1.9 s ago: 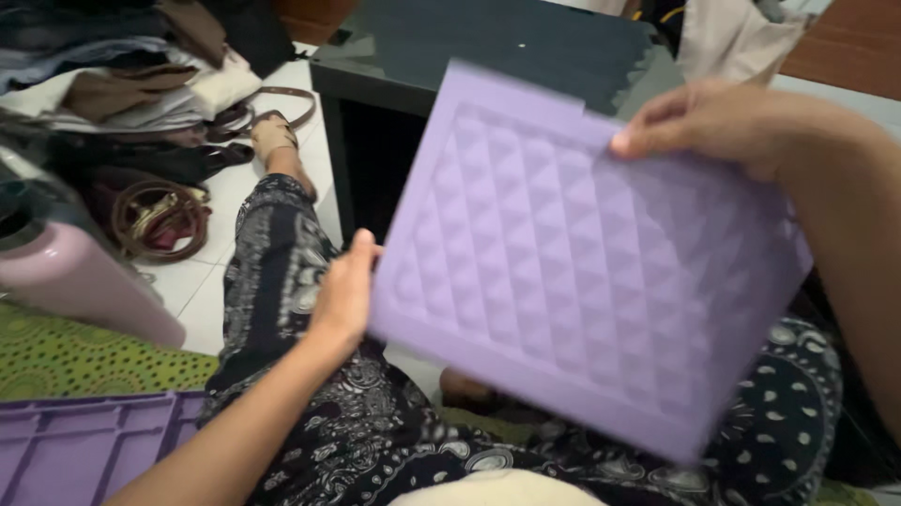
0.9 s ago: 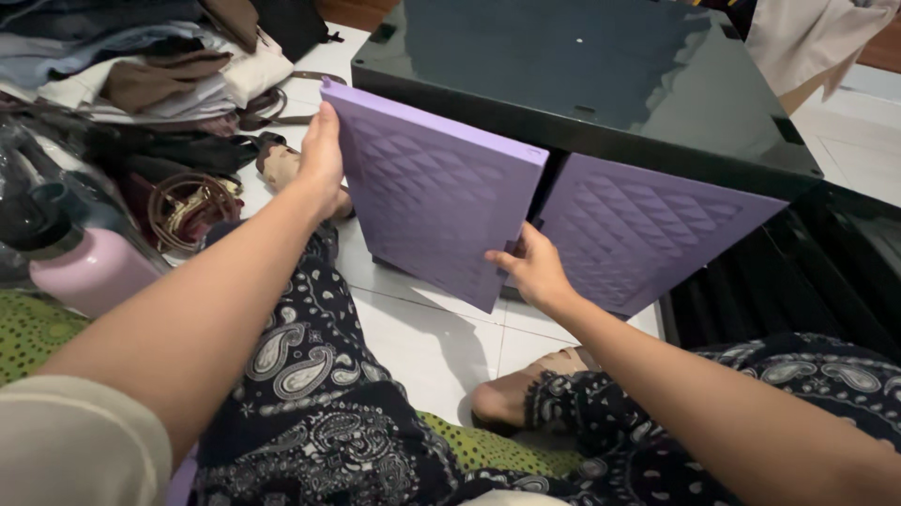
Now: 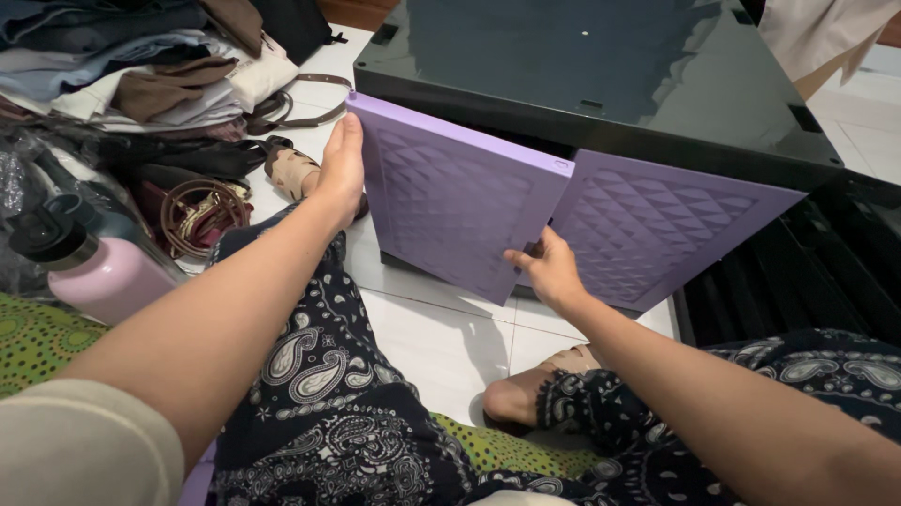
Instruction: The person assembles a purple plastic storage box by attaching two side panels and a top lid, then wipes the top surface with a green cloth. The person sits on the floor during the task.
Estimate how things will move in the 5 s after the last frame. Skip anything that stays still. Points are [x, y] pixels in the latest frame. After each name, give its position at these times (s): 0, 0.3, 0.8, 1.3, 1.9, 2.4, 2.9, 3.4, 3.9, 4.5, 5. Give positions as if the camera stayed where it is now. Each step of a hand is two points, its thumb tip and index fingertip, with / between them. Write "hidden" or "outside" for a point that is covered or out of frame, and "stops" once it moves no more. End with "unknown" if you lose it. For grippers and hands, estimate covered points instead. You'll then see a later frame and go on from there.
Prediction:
purple door panel: [453, 200] [453, 202] [457, 205] [459, 206] [461, 204] [459, 207] [460, 207] [451, 225] [454, 222] [493, 237] [551, 261]
dark plastic storage cabinet: [577, 112] [577, 112] [577, 112] [577, 112] [577, 112] [577, 112] [577, 112] [577, 112] [577, 111] [582, 109] [602, 121]
left hand: [349, 117]/[357, 114] [350, 119]/[359, 119] [352, 95]/[361, 94] [362, 93]/[372, 85] [358, 94]/[371, 96] [354, 91]/[362, 89] [358, 94]/[358, 90] [364, 98]/[367, 91] [363, 44]/[354, 89] [386, 80]/[397, 116] [442, 164]/[443, 161]
right hand: [509, 254]/[513, 237] [508, 257]/[511, 244] [509, 258]/[514, 245] [511, 257]/[517, 244] [510, 255]/[517, 245] [508, 253]/[514, 244] [508, 255]/[514, 245] [482, 293]/[493, 277] [488, 290]/[498, 280] [545, 285]/[547, 282] [599, 293]/[633, 276]

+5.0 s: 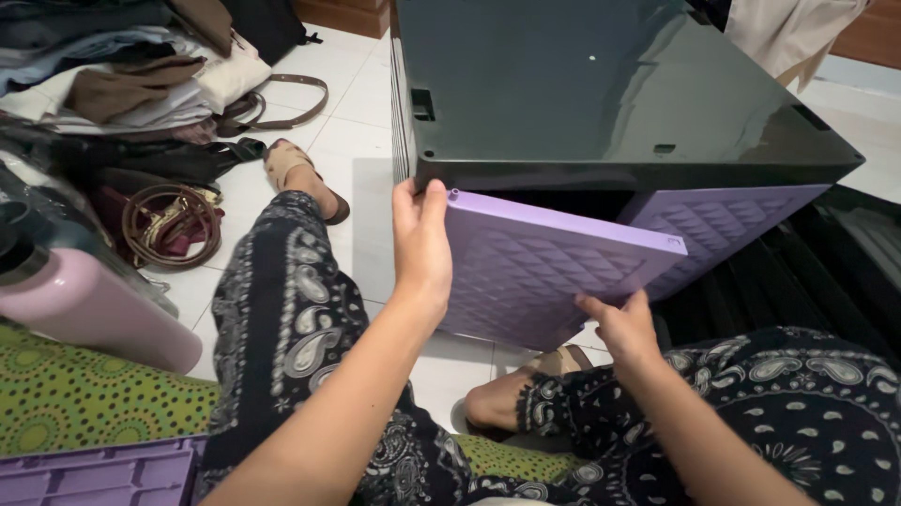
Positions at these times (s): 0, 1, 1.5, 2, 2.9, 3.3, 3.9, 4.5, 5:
purple door panel: [538, 271] [537, 279] [534, 277] [530, 270] [520, 263] stops
dark plastic storage cabinet: [591, 141] [581, 147] [575, 154] [578, 150] [596, 140] stops
left hand: [433, 178]/[433, 173] [430, 188]/[420, 185] [430, 186]/[419, 180] [432, 177]/[420, 182] [429, 186]/[404, 181] [397, 150]/[416, 173] [428, 147]/[409, 180] stops
right hand: [582, 300]/[613, 283] [458, 187]/[418, 110] [455, 185]/[427, 111] [457, 178]/[425, 103] [616, 235]/[652, 207] [613, 240]/[649, 214] [615, 238]/[648, 213] [614, 231]/[644, 207] [615, 226]/[641, 203]

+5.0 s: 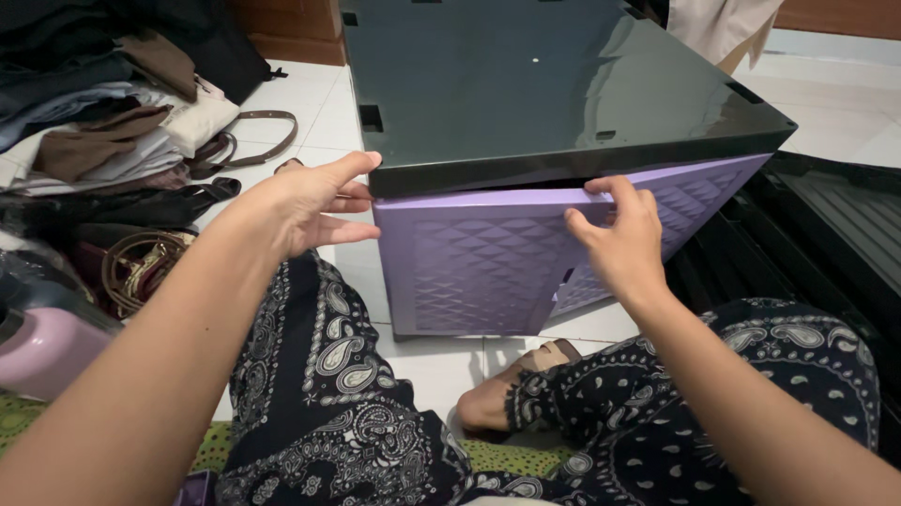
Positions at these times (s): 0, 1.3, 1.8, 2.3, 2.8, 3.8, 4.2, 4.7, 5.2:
left hand: [377, 157]/[368, 189] [369, 157]/[358, 188] [367, 152]/[362, 184] [364, 151]/[360, 191] [370, 157]/[360, 187] [371, 157]/[359, 183] [368, 157]/[360, 185] [371, 121]/[366, 153] [372, 121]/[374, 150]
right hand: [569, 214]/[591, 190] [566, 212]/[589, 187] [566, 212]/[589, 187] [553, 226]/[582, 194] [534, 251]/[577, 221] stops

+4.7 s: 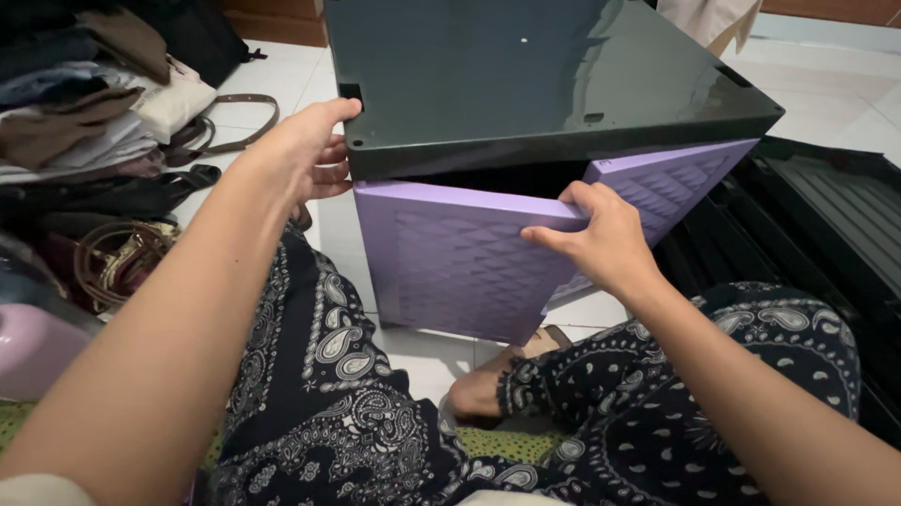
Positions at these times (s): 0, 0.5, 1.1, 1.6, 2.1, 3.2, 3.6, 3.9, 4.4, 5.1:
purple door panel: [462, 260] [462, 261] [466, 262] [465, 258] [462, 258] [464, 245] [459, 245] [464, 240] [413, 226] [413, 226]
purple door panel: [662, 190] [662, 190] [662, 190] [662, 190] [662, 190] [662, 190] [662, 190] [662, 190] [636, 215] [631, 207]
left hand: [354, 105]/[350, 139] [356, 105]/[358, 136] [359, 103]/[362, 144] [355, 101]/[353, 140] [363, 119]/[344, 147] [356, 121]/[343, 167] [358, 126]/[349, 172] [359, 125]/[346, 169] [353, 124]/[346, 170] [356, 126]/[326, 155]
right hand: [527, 236]/[563, 212] [529, 236]/[564, 212] [529, 232]/[563, 210] [531, 235]/[566, 214] [526, 233]/[566, 210] [562, 228]/[578, 224] [564, 209]/[568, 215] [544, 219]/[549, 228] [595, 175]/[603, 163] [582, 196]/[600, 194]

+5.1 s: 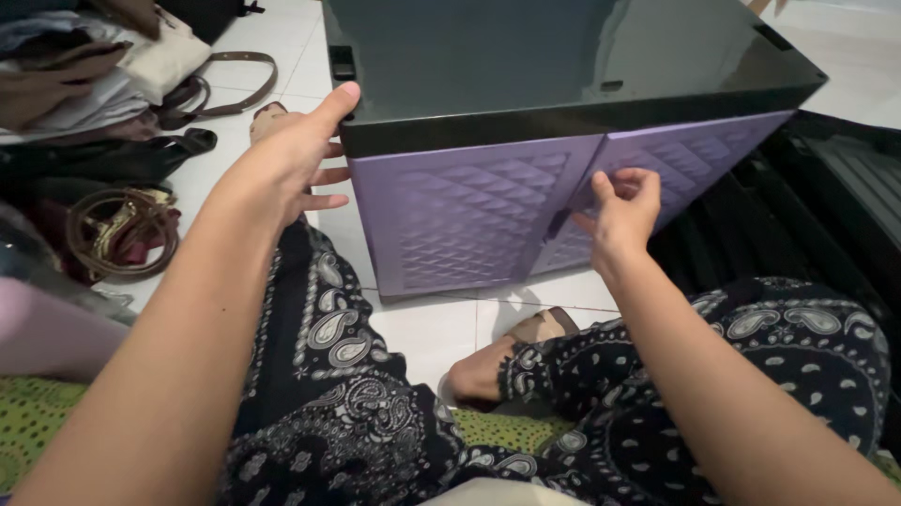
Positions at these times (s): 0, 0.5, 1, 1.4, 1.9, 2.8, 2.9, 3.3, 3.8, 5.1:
purple door panel: [652, 190] [643, 189] [639, 191] [612, 225] stops
dark plastic storage cabinet: [542, 96] [544, 93] [541, 93] [531, 107] [534, 105] [526, 101] [525, 105] [525, 104] [548, 96] [524, 102]
left hand: [352, 93]/[322, 124] [357, 94]/[337, 135] [352, 89]/[332, 132] [258, 89]/[270, 122] [394, 210]/[276, 171] [451, 252]/[491, 251] [449, 263]/[487, 262] [443, 257]/[484, 261] [466, 235]/[499, 247] [528, 77]/[519, 40]
right hand: [598, 175]/[617, 174] [628, 138]/[649, 79] [620, 128]/[642, 86] [573, 161]/[598, 113] [564, 202]/[585, 110] [594, 187]/[601, 110] [597, 186]/[599, 109] [599, 190]/[598, 108] [595, 182]/[604, 104] [542, 85]/[549, 49]

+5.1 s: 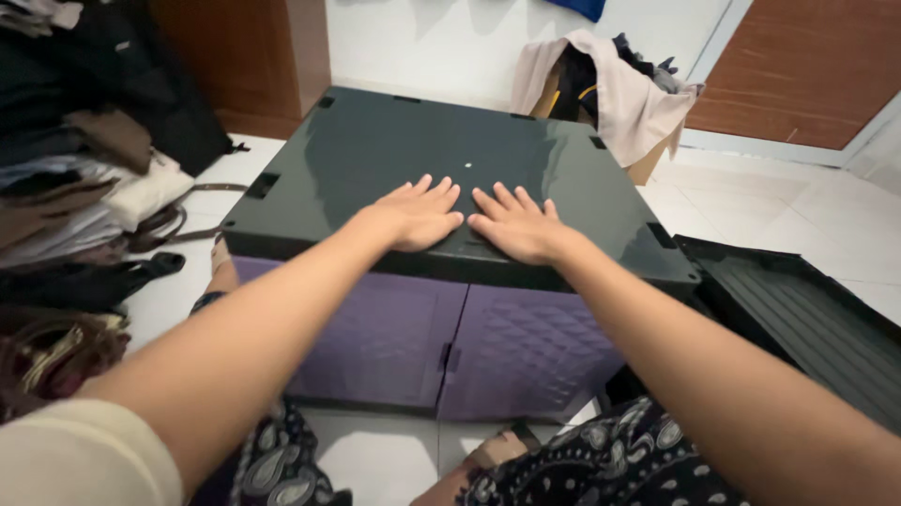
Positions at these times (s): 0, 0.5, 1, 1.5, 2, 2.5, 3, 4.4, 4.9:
green cloth: hidden hidden hidden hidden outside [558, 200] [458, 256] [563, 254] [328, 251]
left hand: [461, 216]/[453, 186] [453, 180]/[439, 157] [432, 172]/[418, 147] [436, 171]/[421, 148] [435, 171]/[425, 155] [446, 192]/[440, 166] [410, 133]/[413, 127] [302, 145]/[288, 146] [281, 128]/[280, 149]
right hand: [473, 223]/[478, 193] [474, 197]/[486, 174] [493, 188]/[498, 178] [860, 500]/[895, 483] outside [608, 96]/[618, 84] [393, 216]/[403, 185] [540, 216]/[547, 193] [289, 265]/[280, 202]

